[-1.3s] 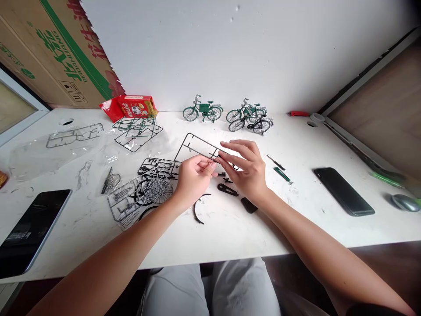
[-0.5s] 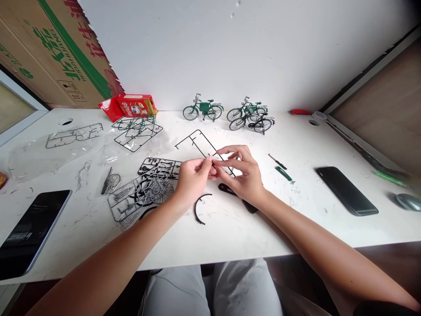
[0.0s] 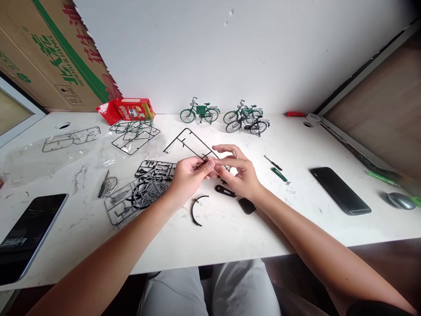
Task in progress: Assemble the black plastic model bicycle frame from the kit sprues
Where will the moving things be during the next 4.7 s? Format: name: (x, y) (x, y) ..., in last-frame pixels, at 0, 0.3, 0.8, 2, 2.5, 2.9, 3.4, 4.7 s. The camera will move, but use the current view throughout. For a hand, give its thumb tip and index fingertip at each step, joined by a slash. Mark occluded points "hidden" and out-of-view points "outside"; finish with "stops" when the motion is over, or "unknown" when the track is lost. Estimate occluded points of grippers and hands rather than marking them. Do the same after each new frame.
black plastic sprue frame: (197, 153) (201, 161) (200, 157) (199, 158) (201, 156) (205, 164) (197, 151) (197, 149)
left hand: (219, 160)/(216, 163) (218, 161)/(215, 162) (213, 164)/(215, 162) (211, 163)/(209, 179) (212, 164)/(210, 182) (217, 168)/(214, 186) (204, 157)/(212, 165) (212, 156)/(207, 161)
right hand: (216, 167)/(208, 162) (218, 165)/(211, 164) (212, 167)/(213, 158) (214, 166)/(218, 169) (215, 164)/(221, 169) (223, 159)/(225, 161) (226, 156)/(212, 156) (222, 157)/(218, 159)

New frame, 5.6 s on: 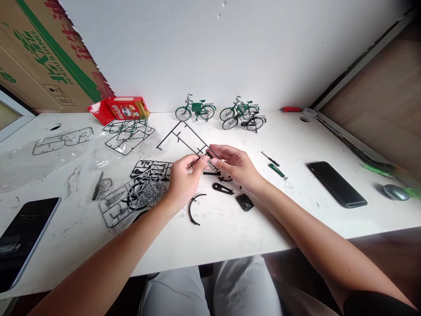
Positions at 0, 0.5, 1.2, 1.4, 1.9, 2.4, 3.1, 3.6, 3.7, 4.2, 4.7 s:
black plastic sprue frame: (189, 145) (194, 145) (195, 148) (191, 146) (183, 149) (187, 146) (193, 143) (191, 146) (196, 151) (192, 149) (193, 153)
left hand: (207, 155)/(207, 165) (202, 148)/(200, 159) (204, 154)/(201, 158) (204, 155)/(202, 158) (194, 145)/(194, 153) (205, 153)/(203, 158) (206, 154)/(207, 157) (197, 145)/(200, 156) (205, 148)/(205, 161) (207, 152)/(207, 163) (208, 152)/(208, 165)
right hand: (212, 160)/(210, 147) (213, 166)/(211, 145) (208, 172)/(204, 151) (211, 168)/(208, 159) (216, 162)/(211, 160) (211, 164)/(216, 147) (213, 157)/(212, 163) (214, 159)/(208, 161) (213, 160)/(208, 154) (213, 163)/(213, 145) (217, 161)/(205, 154)

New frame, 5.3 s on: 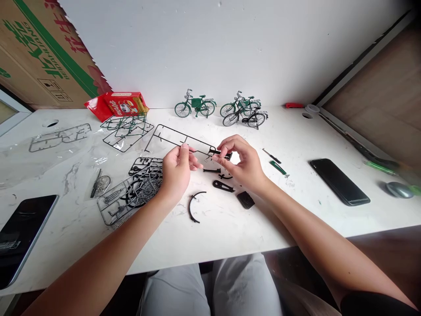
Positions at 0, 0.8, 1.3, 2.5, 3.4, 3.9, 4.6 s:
black plastic sprue frame: (184, 146) (196, 138) (193, 142) (204, 142) (205, 141) (204, 144) (184, 138)
left hand: (189, 140)/(194, 152) (210, 151)/(206, 155) (211, 152)/(209, 157) (216, 165)/(211, 150) (217, 163)/(213, 159) (217, 165)/(216, 164) (205, 152)/(202, 152)
right hand: (214, 158)/(221, 159) (211, 163)/(217, 163) (213, 156)/(219, 157) (212, 156)/(214, 143) (211, 157)/(207, 156) (213, 161)/(211, 162) (209, 161)/(211, 164)

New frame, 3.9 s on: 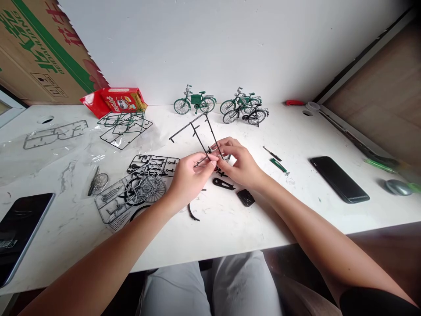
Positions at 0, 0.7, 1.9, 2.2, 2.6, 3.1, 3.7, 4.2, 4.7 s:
black plastic sprue frame: (204, 141) (184, 135) (187, 139) (187, 142) (189, 143) (184, 138) (189, 140) (193, 142) (196, 140)
left hand: (217, 162)/(216, 161) (205, 149)/(202, 149) (210, 153)/(207, 154) (208, 154)/(199, 147) (213, 153)/(208, 158) (206, 146)/(204, 147) (216, 158)/(211, 156) (217, 163)/(208, 157) (214, 152)/(208, 156)
right hand: (213, 158)/(211, 159) (209, 159)/(211, 161) (212, 158)/(212, 145) (212, 158)/(207, 145) (210, 160)/(210, 154) (210, 161)/(215, 157) (214, 154)/(215, 157) (212, 159)/(220, 151) (212, 155)/(212, 157)

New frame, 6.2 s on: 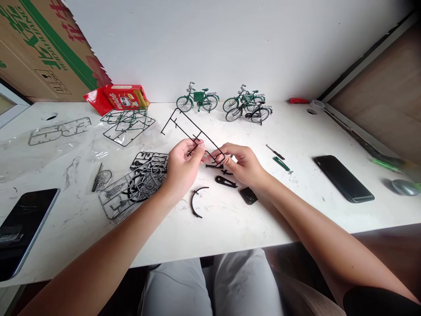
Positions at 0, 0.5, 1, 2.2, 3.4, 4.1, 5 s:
black plastic sprue frame: (193, 137) (194, 138) (192, 139) (192, 139) (183, 135) (193, 141) (197, 144)
left hand: (206, 142)/(203, 144) (208, 142)/(204, 149) (207, 142)/(205, 149) (206, 145)/(204, 151) (201, 138)/(197, 142) (206, 141)/(209, 150) (212, 144)/(212, 154)
right hand: (215, 157)/(210, 159) (216, 156)/(213, 159) (216, 156)/(212, 162) (214, 158)/(210, 166) (223, 150)/(214, 141) (229, 141)/(217, 140) (217, 154)/(213, 142)

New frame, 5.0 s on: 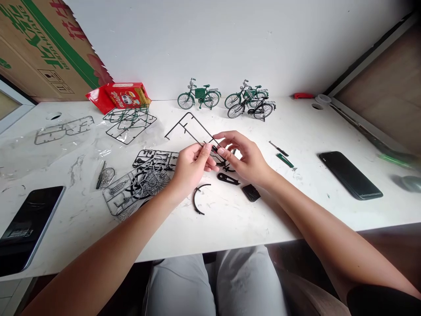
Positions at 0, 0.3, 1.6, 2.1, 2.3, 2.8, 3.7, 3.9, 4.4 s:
black plastic sprue frame: (199, 141) (200, 144) (183, 139) (185, 138) (186, 137) (187, 136) (190, 144) stops
left hand: (214, 140)/(214, 151) (220, 144)/(218, 156) (194, 130)/(201, 143) (196, 128)/(202, 144) (197, 128)/(203, 144) (201, 133)/(205, 146) (201, 134)/(205, 148) (204, 135)/(205, 150) (204, 136)/(205, 160)
right hand: (219, 151)/(215, 139) (222, 148)/(216, 139) (219, 149)/(216, 146) (227, 141)/(216, 151) (225, 143)/(216, 152) (219, 149)/(215, 157) (238, 135)/(225, 138) (227, 144)/(223, 142) (216, 154)/(216, 142)

